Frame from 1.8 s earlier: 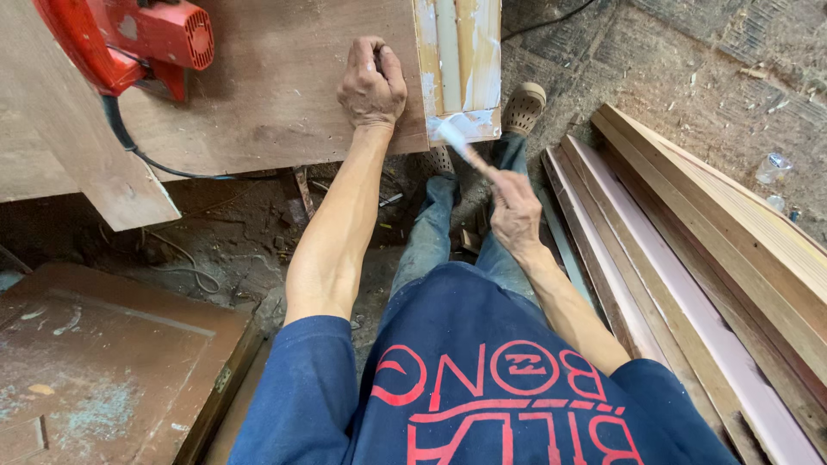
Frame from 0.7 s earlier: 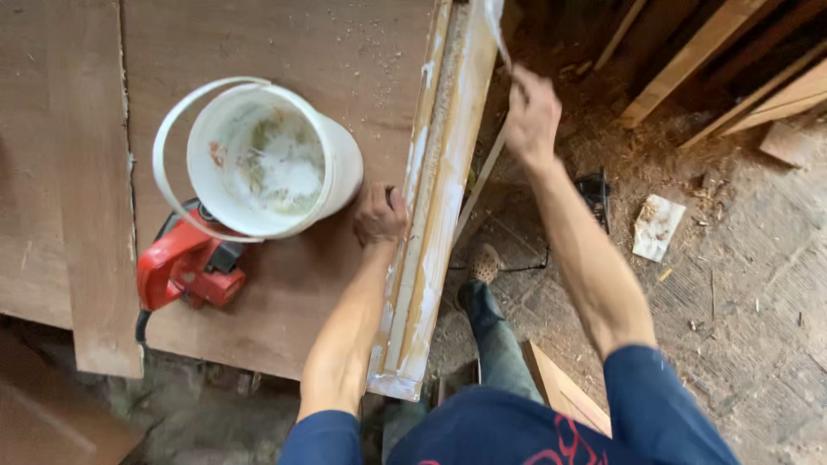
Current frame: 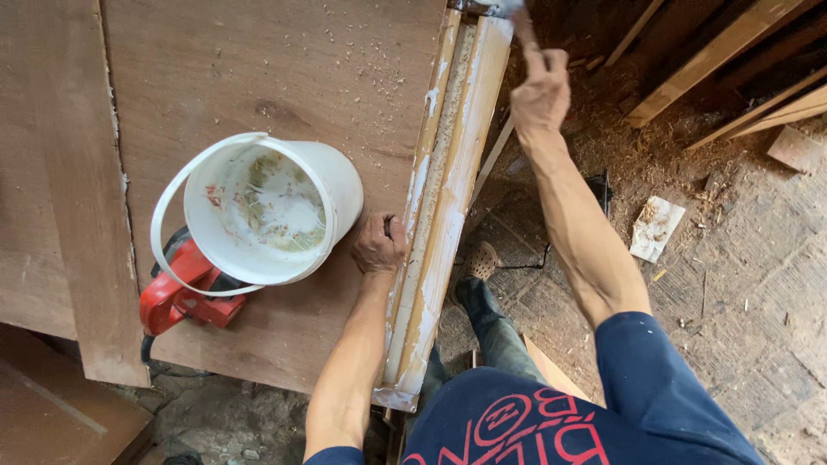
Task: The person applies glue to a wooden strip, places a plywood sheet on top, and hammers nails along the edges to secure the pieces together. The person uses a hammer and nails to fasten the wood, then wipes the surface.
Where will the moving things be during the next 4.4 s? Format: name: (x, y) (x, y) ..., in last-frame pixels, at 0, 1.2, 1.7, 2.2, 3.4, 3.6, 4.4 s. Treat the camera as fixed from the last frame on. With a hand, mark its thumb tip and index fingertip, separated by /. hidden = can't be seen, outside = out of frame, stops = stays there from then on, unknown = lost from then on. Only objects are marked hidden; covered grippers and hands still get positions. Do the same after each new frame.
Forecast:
small glue brush: (526, 32) (396, 175) (497, 63) (474, 58) (459, 241) (434, 320) (433, 428)
left hand: (395, 218)/(390, 217) (402, 222)/(400, 221) (411, 224)/(407, 223) (407, 229)/(403, 227) (379, 343)/(376, 336) (376, 340)/(375, 333) (380, 355)/(379, 350)
right hand: (536, 72)/(531, 46) (437, 193)/(423, 183) (505, 90)/(501, 83) (475, 86)/(474, 53) (479, 280)/(465, 266) (460, 369)/(447, 345) outside/(435, 464)

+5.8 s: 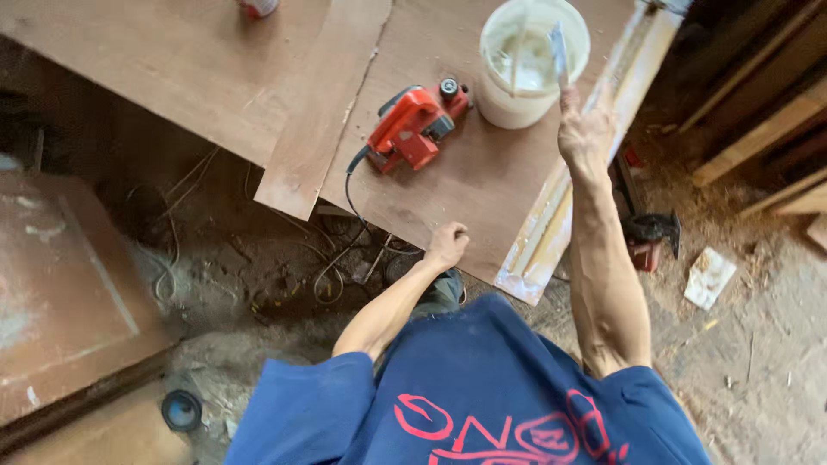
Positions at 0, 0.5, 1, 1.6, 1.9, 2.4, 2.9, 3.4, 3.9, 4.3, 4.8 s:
small glue brush: (562, 67) hidden hidden hidden hidden (486, 43) (486, 43) (486, 43) (486, 43) (486, 43) hidden
long plywood strip: (326, 90) (326, 90) (220, 46) outside (403, 54) (559, 165) (561, 169) (547, 171) (525, 185) (519, 150) (537, 200)
left hand: (467, 241)/(464, 233) (248, 213)/(257, 221) (246, 169)/(248, 168) (275, 223)/(275, 207) (311, 223)/(308, 205) (453, 245)/(452, 231) (476, 244)/(483, 218) (472, 250)/(482, 224) (466, 245)/(475, 221) (412, 252)/(414, 248) (413, 290)/(409, 285)
right hand: (575, 95)/(596, 96) (425, 225)/(428, 224) (359, 187)/(365, 191) (275, 88)/(298, 95) (405, 155)/(426, 160) (521, 237)/(535, 248) (532, 230)/(550, 240) (527, 226)/(548, 228) (517, 220)/(538, 229) (436, 235)/(443, 236) (495, 270)/(538, 267)

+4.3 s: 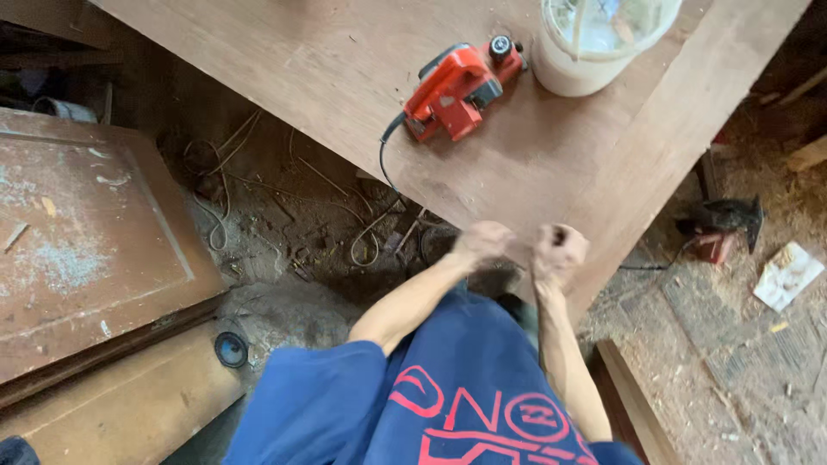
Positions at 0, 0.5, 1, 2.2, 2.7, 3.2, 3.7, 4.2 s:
long plywood strip: (672, 136) (677, 194) (682, 204) (593, 118) stops
red electric planer: (459, 90) (459, 90) (459, 90) (459, 90) (459, 90) (502, 47) (486, 171) (496, 174)
white plastic glue bucket: (600, 36) (600, 36) (600, 36) (600, 36) (600, 36) (600, 36) outside outside
left hand: (515, 239)/(514, 234) (512, 278)/(504, 272) (551, 289)/(539, 275) (279, 186)/(275, 191) (317, 93)/(316, 71) (413, 52)/(419, 45) outside outside
right hand: (549, 224)/(557, 225) (609, 267)/(659, 267) (625, 267)/(675, 261) (368, 142)/(366, 140) (382, 75)/(389, 57) (476, 17)/(504, 19) (469, 147)/(498, 159) (478, 152)/(503, 159)

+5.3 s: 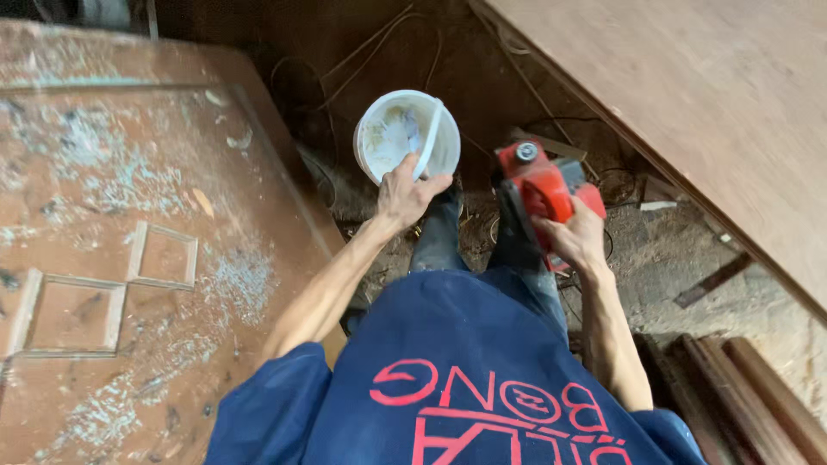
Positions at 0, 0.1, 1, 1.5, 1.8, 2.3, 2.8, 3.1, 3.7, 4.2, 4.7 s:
red electric planer: (548, 196) (509, 184) (438, 170) (506, 112) stops
white plastic glue bucket: (407, 139) (363, 144) (355, 186) (467, 108) stops
left hand: (447, 176)/(429, 164) (405, 174)/(390, 173) (364, 214)/(358, 217) (467, 121)/(473, 138) (685, 9)/(684, 15) outside outside outside outside outside outside
right hand: (538, 221)/(553, 204) (493, 203)/(507, 188) (404, 156)/(409, 148) (517, 154)/(521, 146) (720, 65)/(726, 63) outside outside outside outside outside outside

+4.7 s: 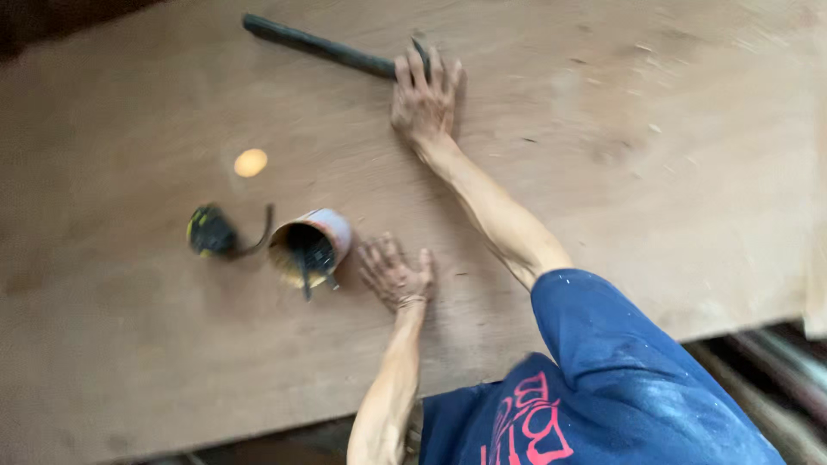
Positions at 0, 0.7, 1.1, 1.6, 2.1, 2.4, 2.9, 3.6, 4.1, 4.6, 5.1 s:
claw hammer: (342, 54) (691, 255) outside outside outside (824, 299) outside outside outside outside outside
left hand: (425, 253)/(384, 235) (519, 274)/(498, 233) (643, 300)/(628, 258) (707, 278)/(703, 253) (695, 260)/(677, 244) (681, 254)/(676, 252) (728, 271)/(726, 270) outside outside outside outside
right hand: (403, 89)/(403, 63) (645, 308)/(644, 303) (765, 394)/(743, 390) (813, 329)/(802, 328) (805, 296)/(805, 291) (809, 323)/(786, 307) outside outside outside outside outside

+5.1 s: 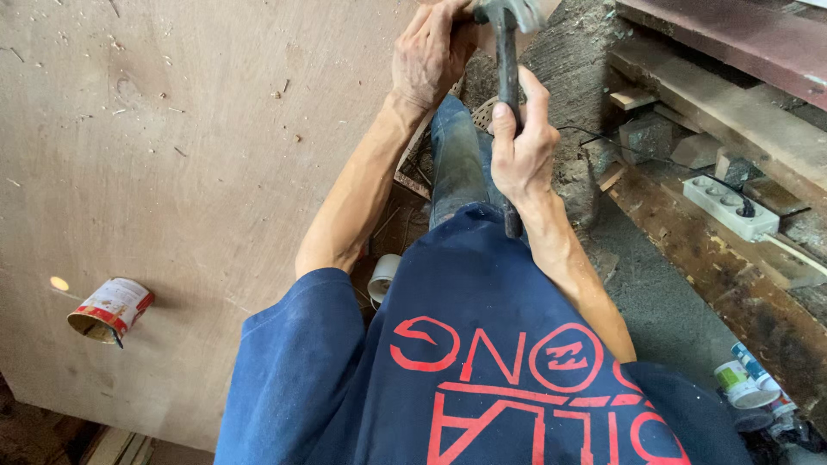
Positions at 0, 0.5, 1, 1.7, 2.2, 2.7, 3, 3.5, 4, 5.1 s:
claw hammer: (508, 97) (510, 92) (524, 92) (473, 101) (527, 83) (471, 90) (453, 120) (420, 143) (392, 114) (263, 3)
small nail: hidden (466, 12) hidden hidden hidden hidden (327, 41) (327, 41) (327, 41) hidden
left hand: (474, 27)/outside (461, 30)/outside (425, 18)/outside (425, 25)/outside (425, 15)/outside (414, 16)/outside (266, 87)/(235, 83) (248, 94)/(246, 98) outside outside
right hand: (503, 100)/(519, 68) (507, 105)/(521, 72) (502, 107)/(519, 75) (476, 120)/(491, 92) (494, 114)/(509, 91) (466, 115)/(480, 81) (446, 144)/(461, 108) (413, 153)/(430, 118) (384, 122)/(403, 87) (255, 14)/outside

